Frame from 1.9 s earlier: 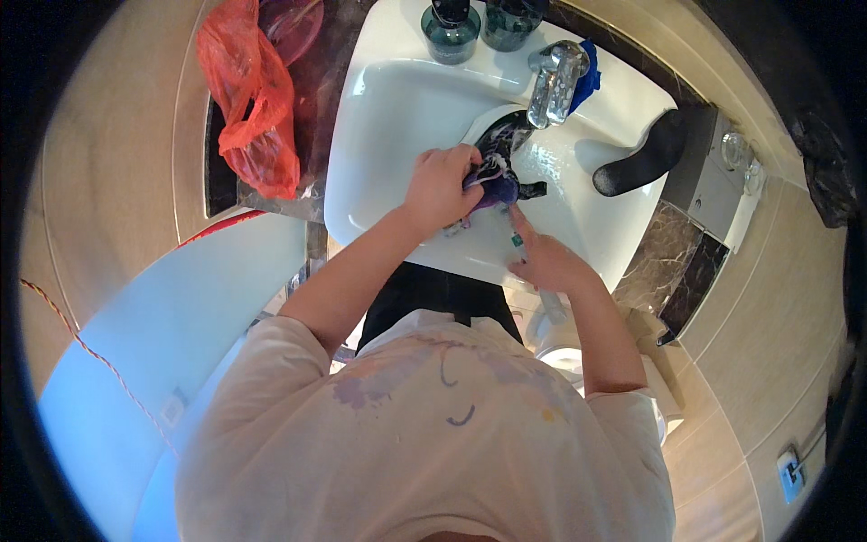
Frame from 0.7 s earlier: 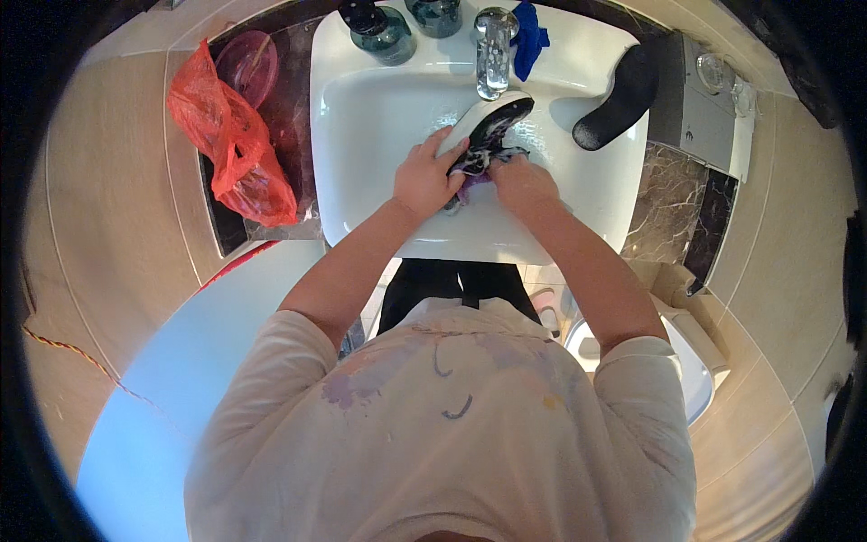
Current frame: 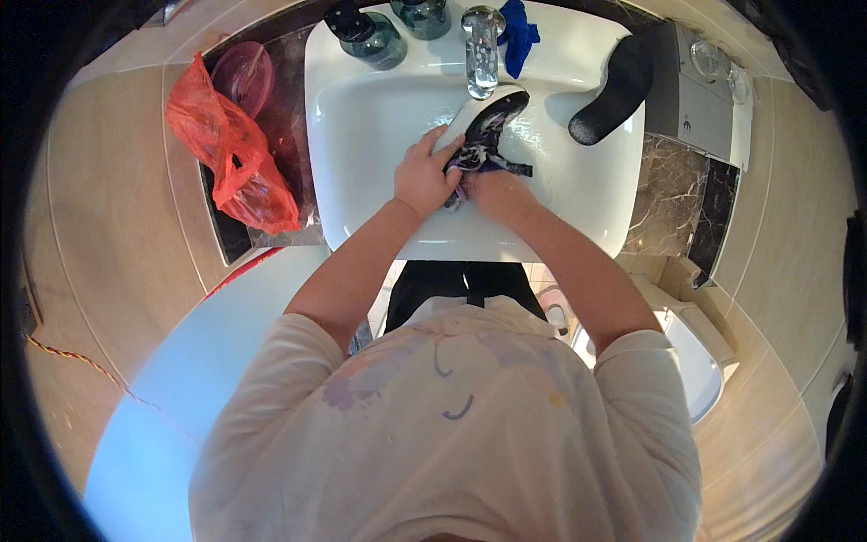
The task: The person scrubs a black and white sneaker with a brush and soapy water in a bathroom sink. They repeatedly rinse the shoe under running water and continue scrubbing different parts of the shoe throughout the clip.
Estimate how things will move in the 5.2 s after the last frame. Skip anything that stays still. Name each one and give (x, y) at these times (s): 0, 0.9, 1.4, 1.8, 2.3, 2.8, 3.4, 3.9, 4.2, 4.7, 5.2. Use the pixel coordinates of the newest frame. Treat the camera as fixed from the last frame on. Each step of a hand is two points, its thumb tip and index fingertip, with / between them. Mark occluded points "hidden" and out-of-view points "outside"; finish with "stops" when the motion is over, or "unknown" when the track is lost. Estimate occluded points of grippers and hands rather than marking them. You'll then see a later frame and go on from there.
black and white sneaker with purple lining: (477, 142) (477, 140) (477, 141) (477, 140) (477, 138) (476, 135) (475, 138) (476, 139) (467, 149) (440, 173) (424, 167)
white and green scrub brush: hidden hidden hidden hidden hidden (475, 166) (491, 159) (492, 161) (517, 177) (481, 190) (448, 185)
left hand: (454, 170)/(463, 139) (455, 167)/(463, 135) (452, 167)/(462, 135) (455, 170)/(465, 139) (451, 166)/(461, 135) (447, 158)/(457, 130) (448, 163)/(458, 133) (448, 159)/(454, 132) (439, 166)/(435, 155) (431, 195)/(423, 176) (431, 203)/(410, 173)
right hand: (470, 188)/(469, 186) (478, 187)/(473, 182) (476, 191)/(477, 187) (466, 190)/(464, 187) (478, 184)/(472, 180) (485, 178)/(471, 169) (503, 169)/(497, 165) (502, 172)/(499, 163) (531, 192)/(524, 168) (516, 226)/(493, 178) (483, 214)/(457, 174)

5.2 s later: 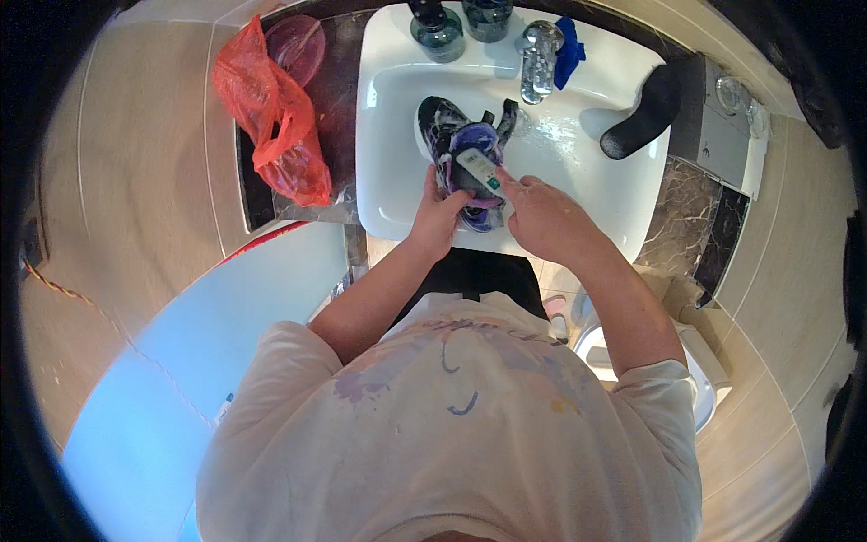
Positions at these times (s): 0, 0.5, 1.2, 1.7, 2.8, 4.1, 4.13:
black and white sneaker with purple lining: (463, 160) (474, 158) (476, 163) (497, 173) (520, 182) (493, 163) (493, 162)
white and green scrub brush: (489, 178) (510, 188) (530, 218) (530, 260) (537, 215) hidden hidden
left hand: (467, 193)/(448, 164) (493, 210)/(444, 159) (441, 145)/(468, 135) (451, 165)/(494, 132) (462, 115)/(472, 125) (465, 125)/(465, 113) (458, 138)/(466, 114)
right hand: (519, 208)/(498, 169) (509, 193)/(503, 170) (513, 231)/(512, 228) (511, 243)/(509, 250) (539, 248)/(538, 227) (527, 219)/(521, 217) (526, 220)/(521, 218)

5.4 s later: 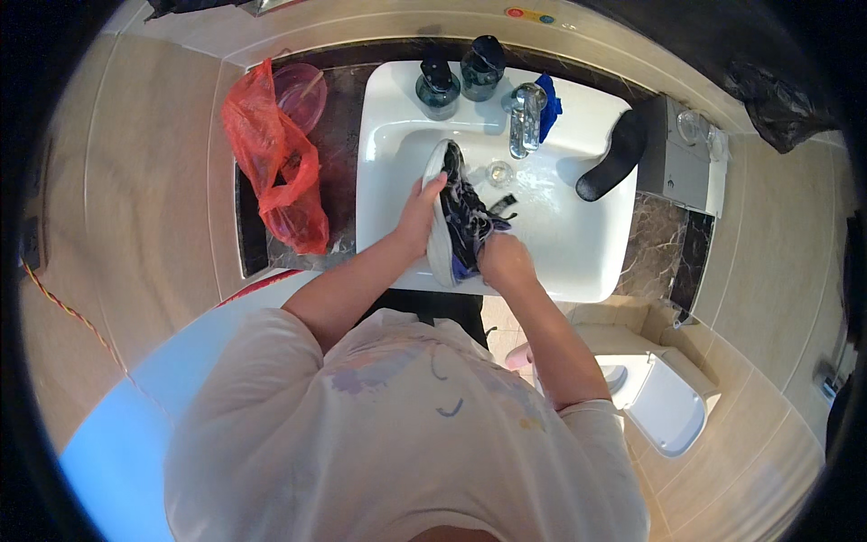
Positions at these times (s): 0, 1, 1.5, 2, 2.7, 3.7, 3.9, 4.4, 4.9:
left hand: (447, 179)/(453, 181) (455, 188)/(451, 191) (462, 185)/(440, 183) (470, 180)/(449, 181) (469, 181)/(446, 179) (472, 181)/(470, 185) (468, 177)/(468, 180) (457, 182)/(465, 190) (448, 185)/(451, 193)
right hand: (486, 250)/(488, 247) (480, 236)/(482, 238) (489, 236)/(490, 237) (492, 231)/(493, 231) (488, 232)/(487, 236) (500, 241)/(497, 244) (495, 227)/(495, 230) (481, 206)/(472, 204) (476, 206)/(465, 208)

